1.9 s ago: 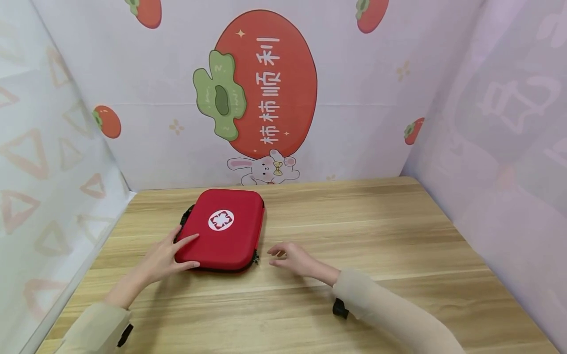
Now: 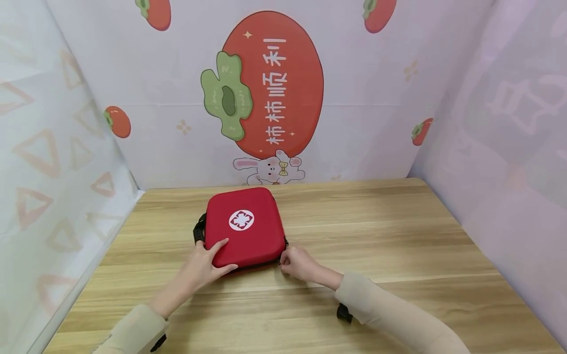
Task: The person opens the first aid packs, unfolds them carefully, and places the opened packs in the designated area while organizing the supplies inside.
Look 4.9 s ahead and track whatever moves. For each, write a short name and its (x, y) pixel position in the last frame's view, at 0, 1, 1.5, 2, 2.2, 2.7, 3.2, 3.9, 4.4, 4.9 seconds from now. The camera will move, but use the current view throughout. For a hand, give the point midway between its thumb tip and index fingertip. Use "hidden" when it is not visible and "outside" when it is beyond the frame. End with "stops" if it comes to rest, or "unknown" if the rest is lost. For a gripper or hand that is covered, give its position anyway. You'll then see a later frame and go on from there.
red first aid case: (243, 228) (272, 229) (284, 232) (283, 232) (284, 232) (286, 231) (287, 230) (288, 226) (292, 223) (286, 230)
left hand: (230, 255) (266, 267) (286, 274) (273, 255) (273, 254) (284, 251) (287, 251) (279, 241) (260, 239) (263, 264)
right hand: (282, 268) (303, 272) (329, 263) (329, 262) (329, 263) (326, 277) (320, 282) (312, 275) (327, 263) (337, 248)

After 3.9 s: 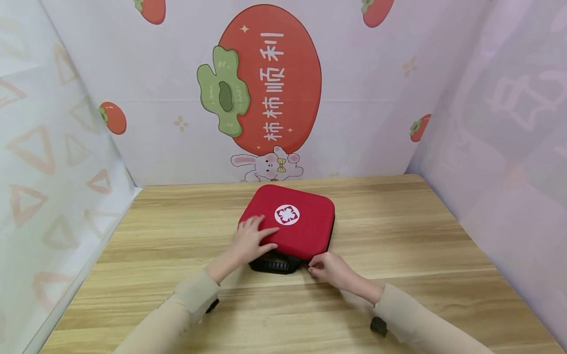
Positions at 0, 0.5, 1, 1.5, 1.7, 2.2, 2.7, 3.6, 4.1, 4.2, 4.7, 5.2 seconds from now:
red first aid case: (286, 223) (290, 219) (284, 227) (272, 238) (270, 240) (269, 242) (271, 240) (272, 232) stops
left hand: (277, 238) (257, 236) (260, 261) (275, 284) (281, 286) (293, 282) (298, 277) (304, 261) (303, 259) (299, 259) (254, 259) (251, 262)
right hand: (310, 272) (325, 260) (335, 245) (326, 234) (324, 230) (314, 222) (318, 234) (320, 269) (313, 277) (313, 276) (315, 275) (321, 267)

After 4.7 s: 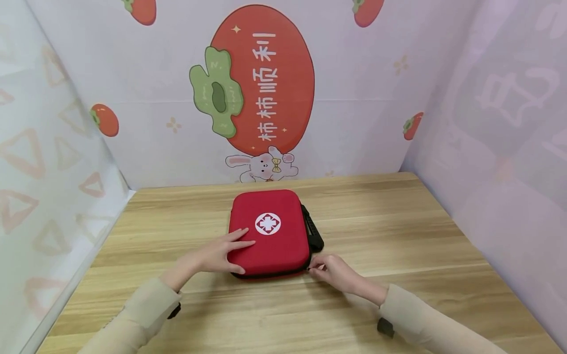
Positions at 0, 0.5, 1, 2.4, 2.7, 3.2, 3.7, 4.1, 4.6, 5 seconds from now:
red first aid case: (268, 231) (271, 231) (275, 230) (258, 239) stops
left hand: (249, 260) (246, 263) (267, 270) (289, 271) (290, 270) (290, 270) (290, 271) (277, 270) (252, 272) (251, 273)
right hand: (311, 274) (316, 266) (329, 251) (314, 228) (315, 253) (306, 284) (291, 293) (304, 268) (300, 219) (291, 216)

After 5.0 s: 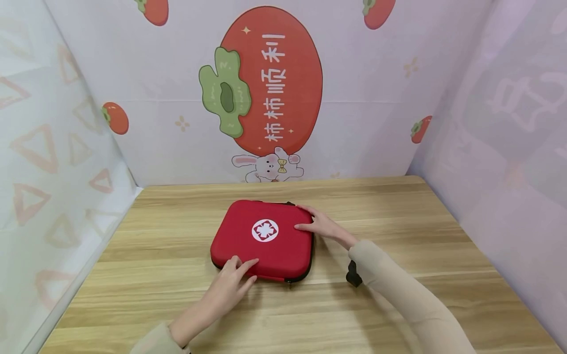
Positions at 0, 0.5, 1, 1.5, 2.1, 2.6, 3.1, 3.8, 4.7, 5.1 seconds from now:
red first aid case: (263, 239) (269, 235) (277, 233) (281, 234) (282, 234) (281, 234) (281, 231) (283, 226) (281, 226) (276, 232)
left hand: (256, 272) (254, 258) (256, 246) (258, 240) (274, 264) (273, 269) (274, 267) (275, 256) (278, 228) (250, 218)
right hand: (296, 217) (304, 226) (314, 242) (319, 249) (318, 228) (317, 230) (317, 225) (303, 207) (293, 201) (307, 205)

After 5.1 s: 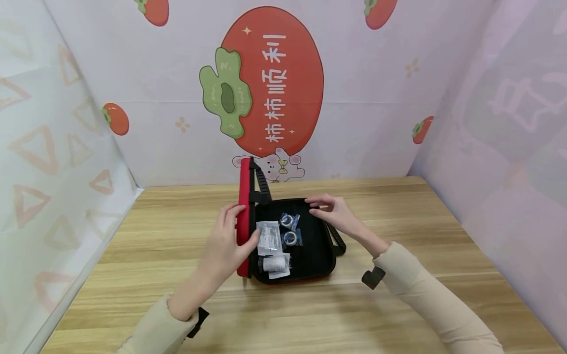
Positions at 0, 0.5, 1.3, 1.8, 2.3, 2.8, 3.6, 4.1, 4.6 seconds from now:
red first aid case: (277, 234) (265, 234) (254, 238) (265, 241) (279, 247) (291, 250) stops
left hand: (251, 220) (211, 214) (169, 237) (176, 253) (191, 268) (204, 275) (220, 250) (276, 259) (307, 269)
right hand: (308, 207) (322, 224) (329, 235) (342, 237) (356, 240) (369, 242) stops

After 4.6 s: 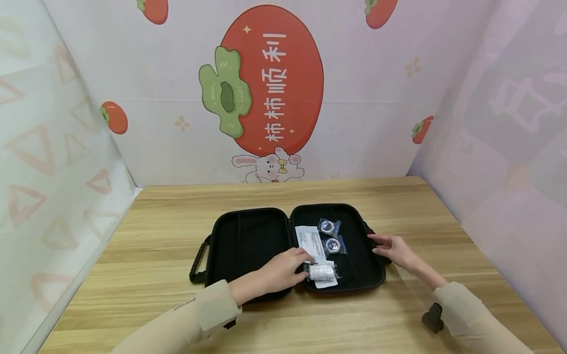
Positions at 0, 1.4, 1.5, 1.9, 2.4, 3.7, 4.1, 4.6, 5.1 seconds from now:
wrapped white bandage roll: (322, 272) (324, 272) (324, 272) (316, 267) (293, 250) (230, 232) stops
left hand: (311, 271) (324, 275) (323, 275) (319, 270) (293, 249) (234, 218) (231, 221) (231, 222) (230, 228)

